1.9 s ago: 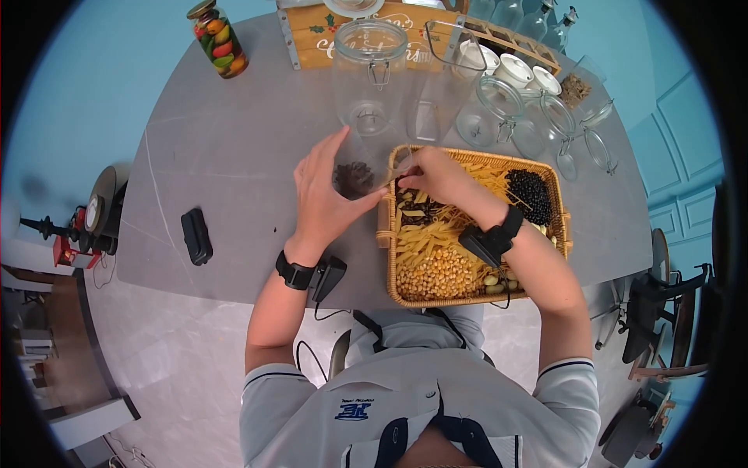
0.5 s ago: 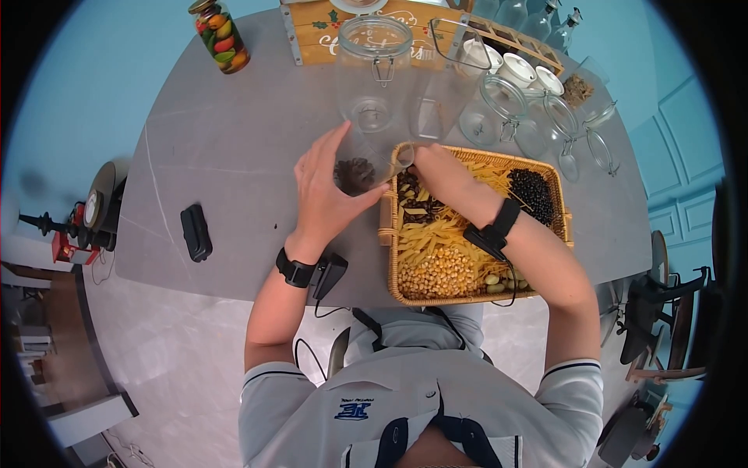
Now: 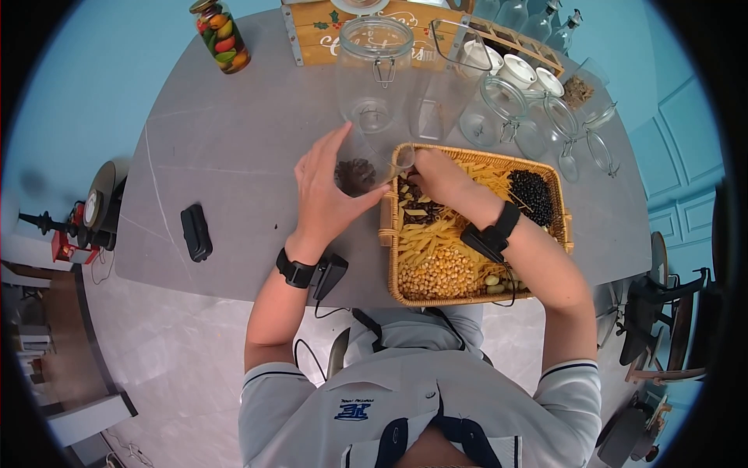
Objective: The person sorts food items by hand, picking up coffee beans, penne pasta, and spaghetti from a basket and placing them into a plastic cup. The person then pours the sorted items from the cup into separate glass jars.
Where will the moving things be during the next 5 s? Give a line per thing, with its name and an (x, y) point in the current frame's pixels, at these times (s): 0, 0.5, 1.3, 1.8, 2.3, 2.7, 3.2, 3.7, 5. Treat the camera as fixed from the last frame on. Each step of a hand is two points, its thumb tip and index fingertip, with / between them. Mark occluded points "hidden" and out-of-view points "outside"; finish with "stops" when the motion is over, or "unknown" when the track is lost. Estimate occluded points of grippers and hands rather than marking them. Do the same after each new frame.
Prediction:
right hand: (413, 179)/(411, 173) (421, 140)/(417, 140) (428, 171)/(424, 162) (430, 217)/(420, 196) (428, 199)/(421, 189) (436, 154)/(430, 153) (434, 139)/(430, 138) (408, 134)/(402, 125) (403, 194)/(402, 178)

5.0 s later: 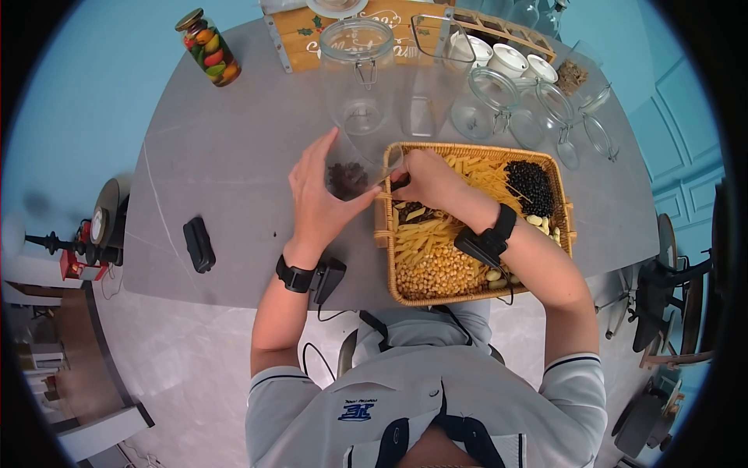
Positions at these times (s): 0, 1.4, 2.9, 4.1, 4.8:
clear plastic cup: (358, 166) (358, 165) (361, 163) (361, 164) (331, 155)
left hand: (373, 190)/(336, 129) (371, 189)/(338, 130) (374, 190)/(336, 130) (371, 190)/(337, 131) (361, 180)/(290, 135)
right hand: (397, 194)/(396, 177) (371, 147)/(362, 134) (400, 187)/(393, 174) (378, 150)/(372, 142) (425, 170)/(416, 159)

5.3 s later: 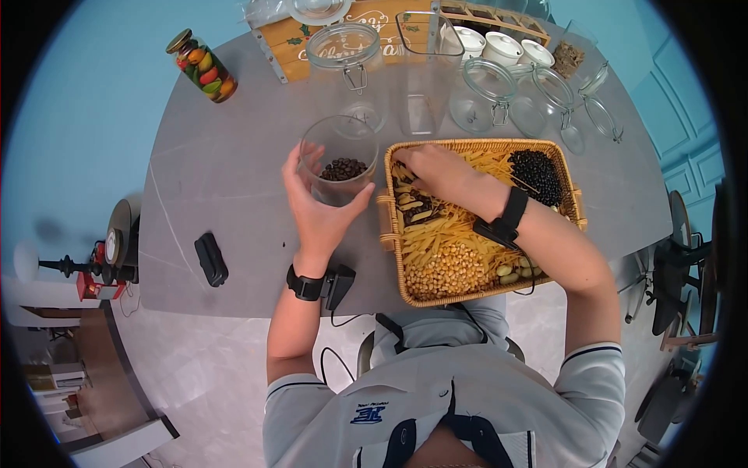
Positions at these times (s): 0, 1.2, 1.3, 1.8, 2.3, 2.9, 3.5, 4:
clear plastic cup: (341, 161) (358, 167) (358, 167) hidden hidden (359, 166) (355, 165) (352, 165)
left hand: (368, 188)/(302, 140) (376, 194)/(329, 138) (375, 194)/(329, 138) unknown
right hand: (416, 183)/(399, 162) (377, 150)/(360, 134) (404, 143)/(393, 131) (416, 181)/(404, 164) (416, 182)/(399, 166) (416, 142)/(412, 136) (358, 149)/(351, 142) (356, 153)/(354, 135)

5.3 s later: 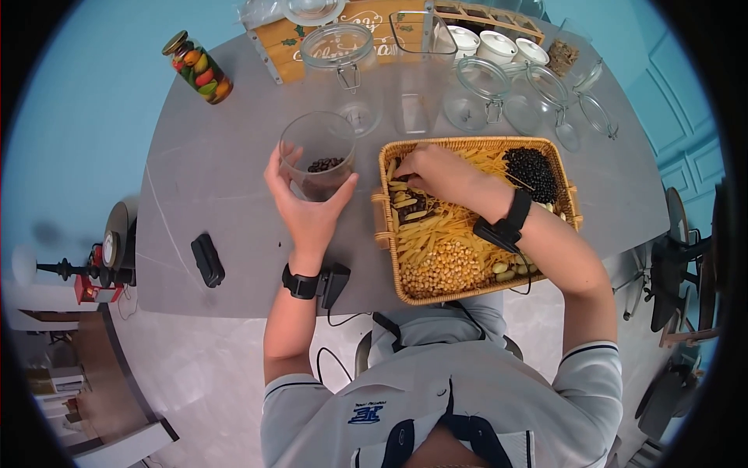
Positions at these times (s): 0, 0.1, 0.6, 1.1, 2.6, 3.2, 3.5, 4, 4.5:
clear plastic cup: (319, 157) (319, 157) (325, 157) (338, 160) (345, 163) stops
left hand: (354, 179)/(281, 143) (354, 179)/(282, 143) (357, 181)/(287, 141) (365, 186)/(303, 141) (367, 189)/(315, 137) unknown
right hand: (413, 185)/(404, 176) (410, 186)/(398, 177) (407, 182)/(399, 180) (411, 164)/(407, 160) (419, 218)/(405, 204) (412, 219)/(400, 207) (411, 221)/(401, 211) (410, 183)/(407, 174) (374, 144)/(368, 139)

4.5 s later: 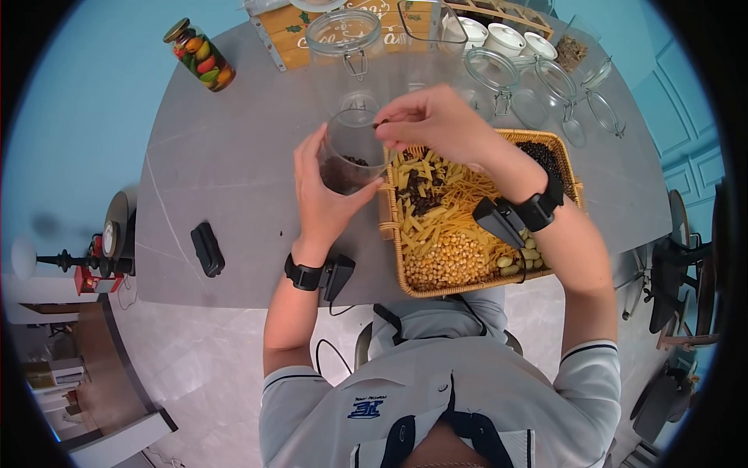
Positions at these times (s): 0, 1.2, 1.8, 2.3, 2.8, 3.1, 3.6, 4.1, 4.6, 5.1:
right hand: (381, 131)/(375, 127) (421, 214)/(411, 192) (417, 212)/(403, 195) (427, 198)/(419, 189) (420, 196)/(424, 191) (423, 143)/(421, 142) (377, 137)/(369, 128) (413, 184)/(409, 170) (430, 165)/(424, 155) (375, 137)/(363, 125)

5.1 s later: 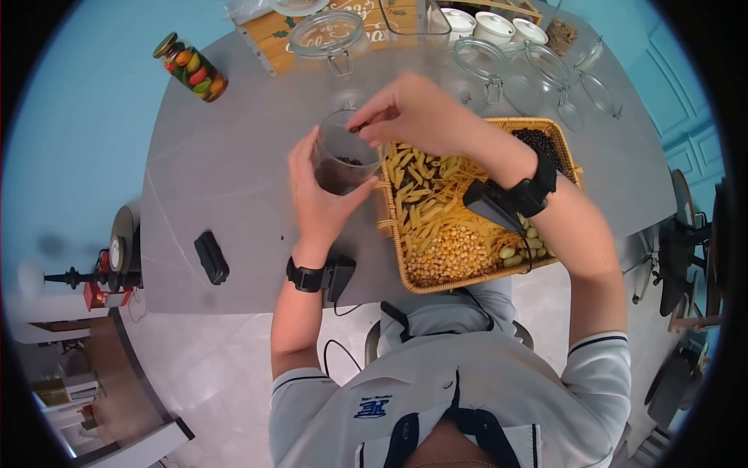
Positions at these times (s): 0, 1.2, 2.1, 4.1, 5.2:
right hand: (364, 136)/(352, 125) (419, 196)/(411, 186) (484, 177)/(475, 162) (423, 197)/(416, 190) (412, 166)/(408, 156)

